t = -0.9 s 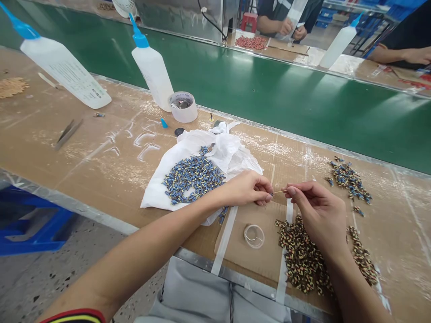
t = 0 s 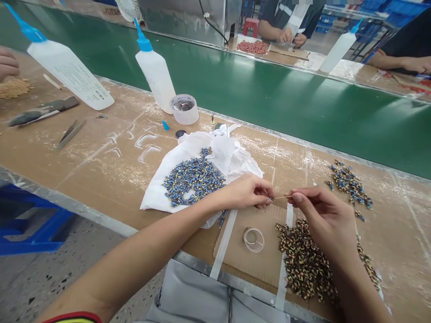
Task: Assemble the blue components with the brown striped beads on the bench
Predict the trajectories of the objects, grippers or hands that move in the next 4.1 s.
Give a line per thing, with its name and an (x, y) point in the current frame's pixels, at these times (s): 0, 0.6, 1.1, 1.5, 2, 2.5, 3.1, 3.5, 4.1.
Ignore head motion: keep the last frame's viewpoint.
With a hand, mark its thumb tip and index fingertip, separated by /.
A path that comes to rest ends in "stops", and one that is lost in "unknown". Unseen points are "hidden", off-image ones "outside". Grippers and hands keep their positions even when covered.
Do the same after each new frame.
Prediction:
thin wooden glue pick: (283, 197) (255, 235) stops
small blue component: (272, 199) (274, 195) (276, 192) (277, 189) (281, 191) (273, 198) (278, 193) (281, 196) (276, 196)
brown striped bead: hidden hidden hidden (301, 188) (285, 191) (278, 197) (282, 193) (285, 195) (280, 196)
left hand: (270, 203)/(274, 205) (273, 199)/(275, 201) (274, 198)/(274, 199) (276, 192)/(279, 194) (279, 194)/(278, 197) (267, 197)/(269, 204) (277, 196)/(273, 202) (283, 201)/(277, 206) (271, 194)/(271, 202)
right hand: (294, 199)/(293, 200) (330, 205)/(326, 202) (320, 204)/(327, 213) (306, 192)/(301, 192) (288, 196)/(287, 195) (280, 202)/(281, 208) (288, 199)/(282, 192) (289, 196)/(286, 197) (281, 198)/(280, 204)

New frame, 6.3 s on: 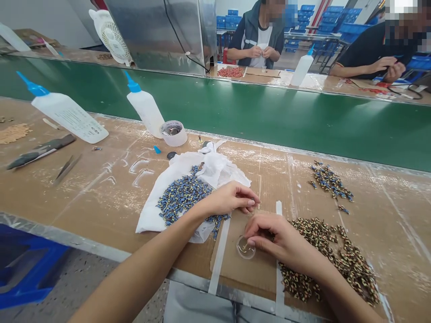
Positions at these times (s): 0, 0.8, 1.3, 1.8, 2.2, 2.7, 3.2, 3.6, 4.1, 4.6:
thin wooden glue pick: (246, 246) hidden hidden hidden hidden (251, 240) (267, 202) (266, 202) (265, 204) (253, 243)
right hand: (249, 242)/(250, 246) (245, 244)/(242, 253) (248, 231)/(244, 228) (249, 223)/(244, 222) (243, 233)/(241, 238) (256, 234)/(255, 240) (278, 200)/(275, 200) (274, 201)/(272, 203) (272, 204)/(268, 206) (262, 236)/(260, 242)

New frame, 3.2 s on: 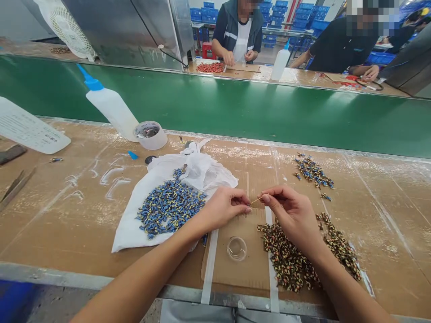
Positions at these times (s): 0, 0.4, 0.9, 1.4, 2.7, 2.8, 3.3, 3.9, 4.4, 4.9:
thin wooden glue pick: (256, 201) (255, 201) (253, 203) (243, 247) (234, 247) stops
small blue component: (250, 205) (250, 206) (250, 207) hidden (248, 194) (249, 193) (250, 195) (249, 203) (250, 203) (250, 195)
brown striped bead: hidden hidden hidden hidden (271, 183) (261, 187) (254, 192) (252, 200) (253, 199) (253, 194)
left hand: (252, 210)/(251, 210) (253, 212)/(250, 212) (252, 212)/(249, 214) (249, 209)/(251, 210) (246, 196)/(255, 195) (247, 195)/(254, 195) (248, 198)/(250, 201) (244, 202)/(247, 209) (246, 201)/(248, 209) (248, 198)/(246, 206)
right hand: (265, 198)/(263, 198) (262, 200)/(260, 201) (260, 204)/(256, 205) (251, 239)/(251, 246) (273, 187)/(273, 187) (262, 189)/(262, 189) (256, 197)/(256, 196) (253, 204)/(256, 209) (253, 202)/(255, 206) (258, 197)/(254, 192)

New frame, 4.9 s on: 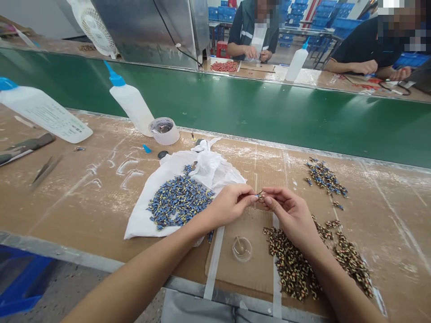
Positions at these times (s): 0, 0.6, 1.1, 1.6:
small blue component: (258, 196) (258, 200) (255, 201) (254, 206)
brown striped bead: (261, 195) (262, 199) (258, 201) (256, 205)
left hand: (256, 198)/(253, 207) (259, 204)/(253, 214) (252, 202)/(247, 213) (244, 208)/(247, 214)
right hand: (266, 199)/(262, 193) (263, 204)/(261, 201) (259, 203)/(257, 203) (257, 207)/(260, 214)

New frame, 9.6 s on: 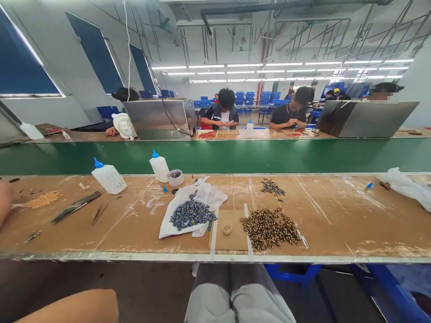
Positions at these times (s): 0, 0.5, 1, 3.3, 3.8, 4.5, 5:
thin wooden glue pick: (227, 228) (227, 228) (227, 228) (227, 228) (227, 228) (227, 226) (244, 198)

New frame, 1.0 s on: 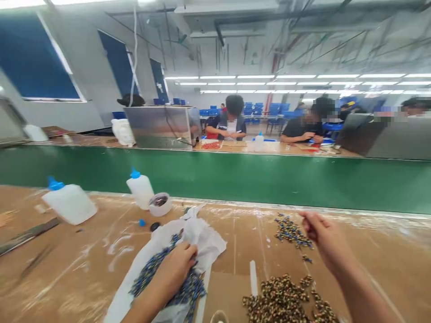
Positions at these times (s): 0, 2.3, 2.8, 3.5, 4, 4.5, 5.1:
thin wooden glue pick: outside outside outside outside (256, 262) (254, 257) (254, 259)
left hand: (191, 261)/(195, 263) (240, 254)/(240, 256) (245, 263)/(246, 262) (245, 263)/(246, 261) (247, 268)/(249, 267) stops
right hand: (306, 211)/(298, 214) outside/(223, 314) (229, 318)/(225, 306) (226, 316)/outside (256, 259)/(256, 256) stops

